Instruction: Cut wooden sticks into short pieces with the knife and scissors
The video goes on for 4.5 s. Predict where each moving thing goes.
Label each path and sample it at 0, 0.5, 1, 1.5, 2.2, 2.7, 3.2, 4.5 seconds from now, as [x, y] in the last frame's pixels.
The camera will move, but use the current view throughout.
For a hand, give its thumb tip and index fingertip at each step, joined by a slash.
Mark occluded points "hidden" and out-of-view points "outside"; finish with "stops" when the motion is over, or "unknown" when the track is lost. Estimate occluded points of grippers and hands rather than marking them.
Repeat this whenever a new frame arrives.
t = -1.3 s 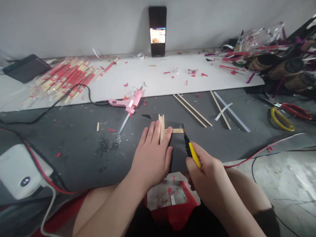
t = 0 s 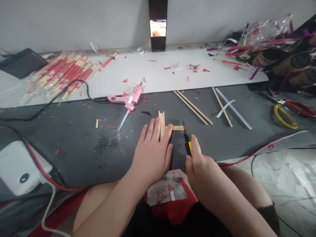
yellow utility knife: [189, 145] [189, 145] [189, 145] [189, 145] [188, 147] [191, 148] [190, 148] [192, 125]
left hand: [170, 144]/[171, 126] [171, 145]/[175, 127] [172, 145]/[179, 129] [173, 145]/[178, 129] [175, 147]/[179, 129] [176, 148]/[179, 128] [176, 148]/[179, 129] [177, 152]/[178, 130]
right hand: [191, 157]/[189, 142] [193, 170]/[192, 161] [191, 167]/[193, 163] [193, 166]/[189, 163] [190, 166]/[191, 166] [195, 167]/[192, 166] [191, 167]/[187, 160] [190, 128]/[185, 126]

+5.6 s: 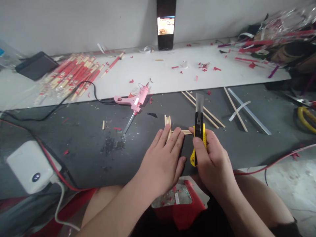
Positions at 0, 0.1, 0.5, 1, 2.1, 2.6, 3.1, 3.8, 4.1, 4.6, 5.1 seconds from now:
yellow utility knife: [198, 130] [199, 130] [197, 131] [200, 130] [245, 129] stops
bundle of long wooden sticks: [168, 128] [168, 128] [168, 128] [168, 128] [170, 151] stops
short wooden stick: [184, 132] [184, 132] [185, 133] [186, 133] [183, 133] [175, 132] [174, 135] [175, 135] [176, 136] [181, 134] [180, 135]
short wooden stick: [184, 130] [184, 130] [185, 131] [186, 131] [183, 131] [175, 130] [174, 133] [178, 132] stops
short wooden stick: [185, 134] [185, 134] [186, 134] [186, 135] [184, 136] [175, 134] [175, 137] [178, 136] stops
left hand: [185, 157]/[183, 134] [185, 157]/[184, 134] [183, 156]/[186, 134] [183, 156]/[183, 132] [174, 143]/[176, 126] [173, 142]/[176, 131] [173, 142]/[175, 131] [173, 142]/[178, 136] [173, 141]/[179, 135] [173, 141]/[178, 136] [174, 141]/[178, 129]
right hand: [196, 138]/[191, 130] [196, 138]/[191, 131] [196, 139]/[191, 132] [197, 138]/[192, 130] [204, 138]/[199, 128] [182, 135]/[175, 136] [182, 135]/[175, 138] [183, 134]/[176, 137] [181, 134]/[176, 136] [192, 135]/[188, 136] [187, 134]/[185, 136]

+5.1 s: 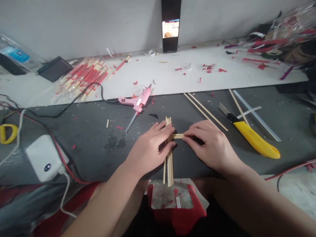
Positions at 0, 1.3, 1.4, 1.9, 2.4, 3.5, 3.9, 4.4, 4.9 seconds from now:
yellow utility knife: [249, 134] [249, 134] [249, 134] [249, 134] [249, 134] [249, 134] [248, 135] [230, 157] [202, 160]
short wooden stick: [179, 134] [180, 134] [179, 134] [179, 134] [178, 134] [184, 136] stops
short wooden stick: [179, 138] [180, 138] [179, 137] [179, 138] [177, 138] [184, 138] stops
left hand: [173, 142]/[177, 130] [172, 142]/[176, 124] [173, 142]/[177, 125] [174, 142]/[179, 125] [175, 143]/[177, 123] [176, 144]/[183, 131] [175, 145]/[181, 132] stops
right hand: [186, 136]/[185, 138] [187, 135]/[183, 139] [187, 136]/[183, 140] [186, 136]/[182, 141] [184, 136]/[181, 141] [184, 137]/[179, 133] [254, 143]/[264, 131] [222, 167]/[221, 161] [203, 176]/[207, 153]

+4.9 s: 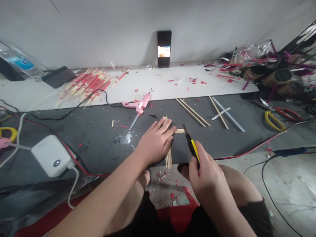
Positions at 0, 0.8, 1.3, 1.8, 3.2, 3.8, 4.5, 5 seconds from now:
yellow utility knife: [193, 147] [192, 147] [189, 146] [190, 145] [189, 144] [189, 145] [190, 148] [195, 159]
left hand: [173, 137]/[175, 128] [172, 138]/[175, 128] [173, 137]/[176, 128] [176, 140]/[178, 129] [179, 131]/[180, 134] [181, 130]/[179, 139] stops
right hand: [194, 158]/[196, 142] [194, 159]/[196, 143] [192, 160]/[193, 142] [191, 159]/[193, 140] [192, 160]/[193, 141] [191, 161]/[193, 142] [191, 164]/[193, 145] [200, 175]/[200, 154]

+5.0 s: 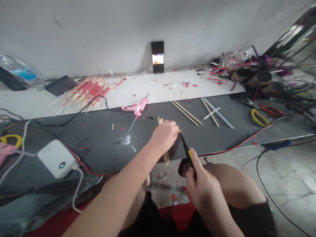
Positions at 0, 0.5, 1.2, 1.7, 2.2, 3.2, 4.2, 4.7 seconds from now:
yellow utility knife: [189, 155] [266, 137] [250, 119] [231, 87] [208, 109] [188, 127] [195, 133] [196, 137]
short wooden stick: [179, 131] hidden hidden [171, 121] [169, 128] [178, 133] [180, 136] [181, 137]
left hand: [176, 130]/[174, 137] [174, 132]/[176, 136] [174, 133]/[177, 134] [177, 122]/[176, 130] [174, 128]/[175, 141] [182, 137]/[184, 148] [169, 128]/[179, 154] [169, 127]/[179, 156]
right hand: [194, 169]/[194, 150] [246, 138]/[242, 127] [230, 125]/[227, 118] [202, 124]/[205, 123] unknown

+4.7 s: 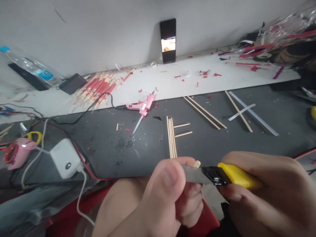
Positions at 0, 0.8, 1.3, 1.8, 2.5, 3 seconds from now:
yellow utility knife: [228, 175] [240, 174] [247, 176] [226, 147] [209, 123] [209, 123]
short wooden stick: [197, 165] [191, 163] [192, 167] [184, 166] [180, 152] [169, 145]
left hand: [173, 153]/[191, 193] [184, 162]/[182, 197] [197, 174]/[180, 200] [180, 157]/[183, 175] [179, 154]/[176, 178] [170, 147]/[164, 168]
right hand: [217, 183]/[252, 200] [226, 175]/[264, 198] [237, 185]/[267, 198] unknown

